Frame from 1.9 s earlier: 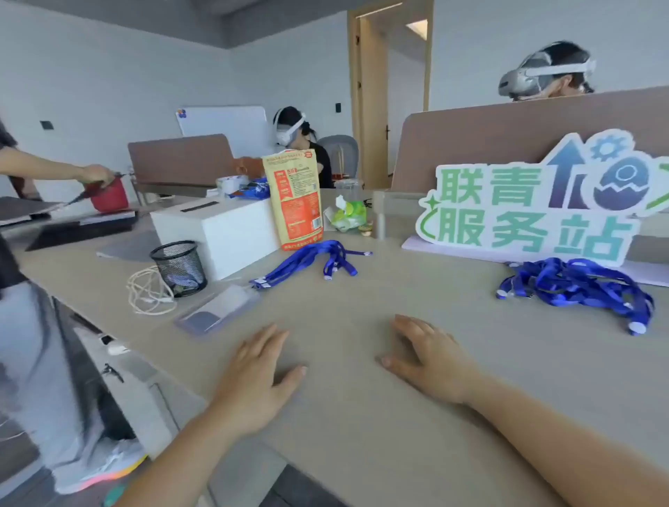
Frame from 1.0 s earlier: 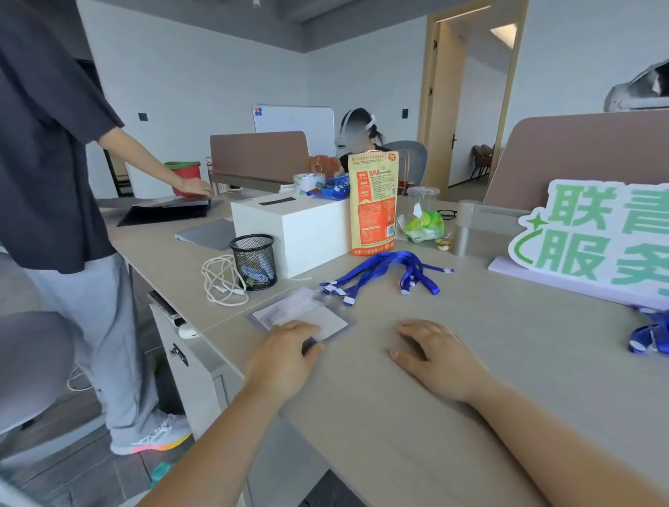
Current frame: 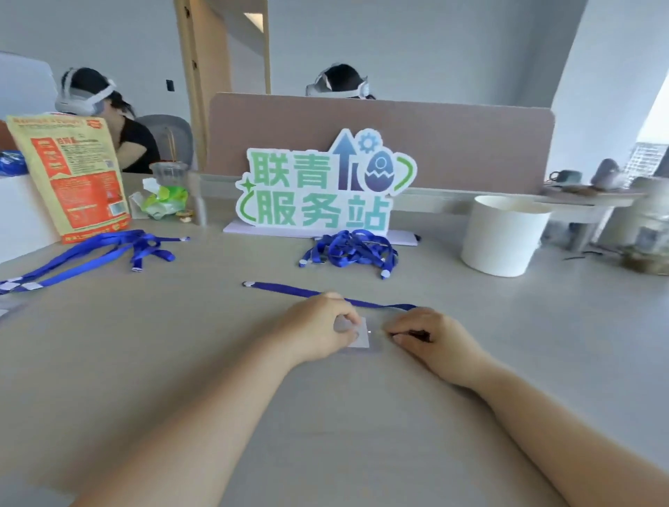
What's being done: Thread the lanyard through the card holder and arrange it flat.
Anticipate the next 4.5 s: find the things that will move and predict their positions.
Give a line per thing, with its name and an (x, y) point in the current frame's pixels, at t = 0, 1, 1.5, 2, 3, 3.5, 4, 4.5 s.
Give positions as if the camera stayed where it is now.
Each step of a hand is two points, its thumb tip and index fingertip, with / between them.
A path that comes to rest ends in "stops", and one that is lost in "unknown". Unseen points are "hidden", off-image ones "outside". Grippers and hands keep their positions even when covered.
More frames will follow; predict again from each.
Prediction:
clear card holder: (355, 333) (367, 335) (309, 330) (363, 338) (365, 329) (367, 327) (350, 325) (348, 328)
blue lanyard: (314, 295) (323, 295) (322, 295) (320, 295) (317, 294) (311, 294) (336, 294) (379, 286)
left hand: (353, 331)/(356, 326) (379, 325)/(368, 337) (375, 320)/(364, 331) (372, 319)/(365, 329) (392, 364)/(380, 295) (397, 367)/(382, 303) (380, 350)/(362, 304) (364, 332)/(358, 315)
right hand: (397, 338)/(384, 337) (393, 334)/(386, 330) (391, 334)/(385, 334) (390, 337)/(386, 335) (394, 330)/(395, 331) (400, 322)/(399, 325) (403, 315)/(405, 306) (422, 314)/(430, 307)

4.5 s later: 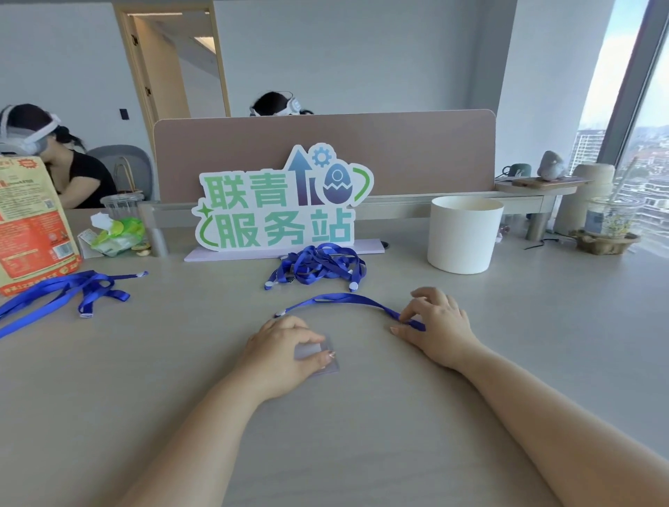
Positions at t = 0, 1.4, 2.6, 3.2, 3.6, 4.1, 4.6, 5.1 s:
clear card holder: (311, 352) (400, 312) (411, 293) (342, 323) (313, 313) (262, 316) (264, 321) (263, 322)
blue lanyard: (350, 299) (441, 300) hidden hidden hidden hidden hidden hidden
blue lanyard with black buckle: (318, 266) (318, 266) (318, 266) (318, 266) (321, 264) (331, 263) (299, 252) (302, 249)
left hand: (333, 352)/(326, 335) (412, 319)/(407, 304) (422, 311)/(416, 294) (343, 324)/(335, 319) (324, 314)/(305, 305) (280, 327)/(261, 303) (281, 331)/(263, 296) (283, 330)/(253, 293)
right hand: (391, 324)/(399, 316) (442, 306)/(438, 302) (447, 200)/(446, 194) (353, 280)/(348, 265) (365, 274)/(350, 262) (280, 276)/(269, 274) (296, 217)/(299, 219) (316, 206)/(317, 209)

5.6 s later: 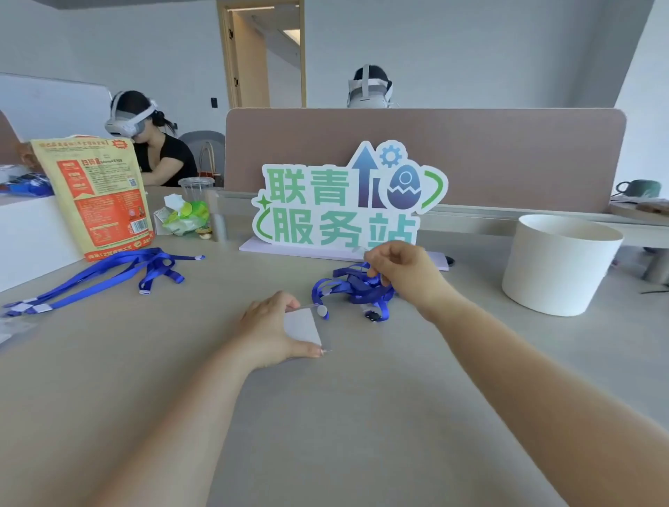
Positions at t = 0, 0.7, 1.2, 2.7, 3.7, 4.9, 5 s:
clear card holder: (300, 327) (400, 360) (393, 355) (392, 358) (391, 358) (380, 370) (384, 371)
blue lanyard with black buckle: (361, 284) (438, 327) (448, 324) (449, 323) (452, 326) (455, 326) (460, 332)
left hand: (322, 350)/(299, 306) (443, 411)/(420, 330) (441, 406)/(419, 325) (431, 407)/(414, 319) (430, 374)/(426, 335) (414, 383)/(411, 346) (407, 376)/(425, 357)
right hand: (369, 250)/(369, 259) (455, 345)/(468, 360) (446, 357)/(448, 366) (435, 360)/(437, 367) (435, 372)/(427, 376) (434, 380)/(435, 380) (442, 383)/(443, 379)

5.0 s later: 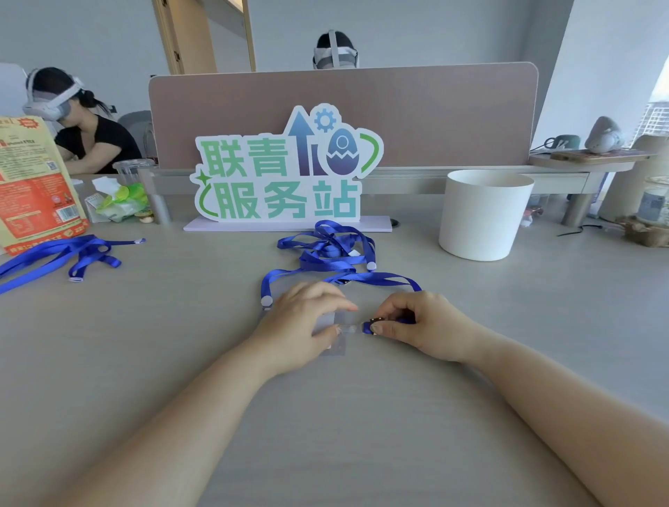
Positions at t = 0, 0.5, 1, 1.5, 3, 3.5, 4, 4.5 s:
clear card holder: (327, 327) (275, 325) (285, 329) (300, 327) (300, 327) (300, 327) (300, 327) (334, 331)
blue lanyard with black buckle: (389, 280) (444, 330) (484, 329) (499, 328) (571, 336) (578, 339) (570, 338) (577, 337)
left hand: (341, 325)/(358, 306) (372, 353)/(388, 321) (413, 357)/(405, 315) (461, 357)/(438, 310) (592, 374)/(524, 320) (592, 377)/(526, 318) (575, 371)/(506, 308) (394, 369)/(365, 326)
right hand: (371, 327)/(375, 324) (452, 329)/(469, 330) (512, 320)/(511, 325) (537, 321)/(538, 323) outside/(666, 329) (633, 359)/(608, 316) (629, 355)/(609, 309) (573, 365)/(544, 321)

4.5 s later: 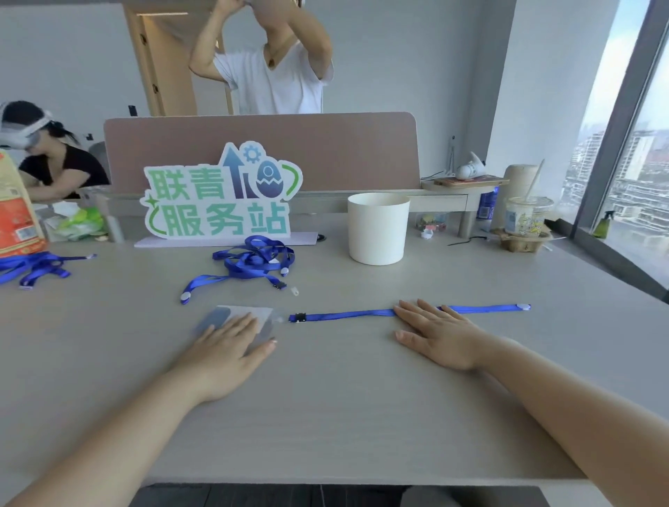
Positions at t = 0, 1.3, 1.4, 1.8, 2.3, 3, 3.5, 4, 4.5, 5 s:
clear card holder: (238, 320) (372, 273) stops
blue lanyard with black buckle: (402, 312) (498, 281) (498, 279) (456, 275) stops
clear card holder: hidden hidden hidden hidden outside outside outside (87, 323) (114, 316) (56, 320)
blue lanyard: (29, 266) (29, 266) (29, 266) (29, 266) (29, 266) (29, 266) (115, 278) (202, 292) (207, 293) (207, 293)
left hand: (269, 340)/(258, 313) (400, 294)/(385, 273) (399, 294)/(385, 272) (380, 290)/(366, 264) (94, 345)/(78, 319) outside (31, 363)/(50, 342) (166, 331)/(170, 320) (172, 319)/(168, 325) (171, 311)/(166, 318)
right hand: (397, 332)/(394, 304) (501, 278)/(500, 266) (501, 279)/(500, 266) (481, 281)/(485, 258) (249, 324)/(252, 295) (135, 299)/(147, 274) (134, 307)/(125, 290) (185, 323)/(182, 321) (192, 317)/(188, 315) (193, 315)/(190, 314)

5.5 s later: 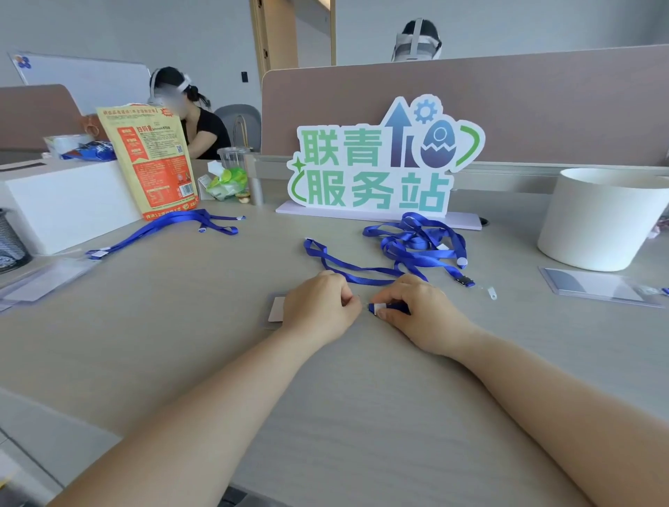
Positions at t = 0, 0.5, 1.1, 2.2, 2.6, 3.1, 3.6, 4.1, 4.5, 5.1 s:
clear card holder: (280, 309) (278, 310) (275, 310) (277, 308) (332, 306) (338, 294) (345, 289) (313, 286) (320, 283) (323, 283)
blue lanyard: (350, 273) (350, 272) (349, 271) (350, 272) (347, 270) (347, 266) (373, 271) (354, 274) (384, 301) (365, 306)
left hand: (354, 292)/(342, 306) (350, 295)/(338, 311) (352, 293)/(344, 299) (352, 299)/(349, 300) (357, 331)/(339, 275) (358, 324)/(348, 268) (368, 321)/(357, 263) (334, 298)/(308, 264) (341, 297)/(321, 260) (341, 298)/(318, 257)
right hand: (377, 307)/(368, 303) (377, 309)/(369, 303) (376, 310)/(367, 305) (375, 309)/(366, 304) (388, 293)/(378, 284) (382, 293)/(378, 300) (391, 291)/(392, 302) (389, 303)/(396, 305) (421, 329)/(428, 288) (384, 318)/(398, 316)

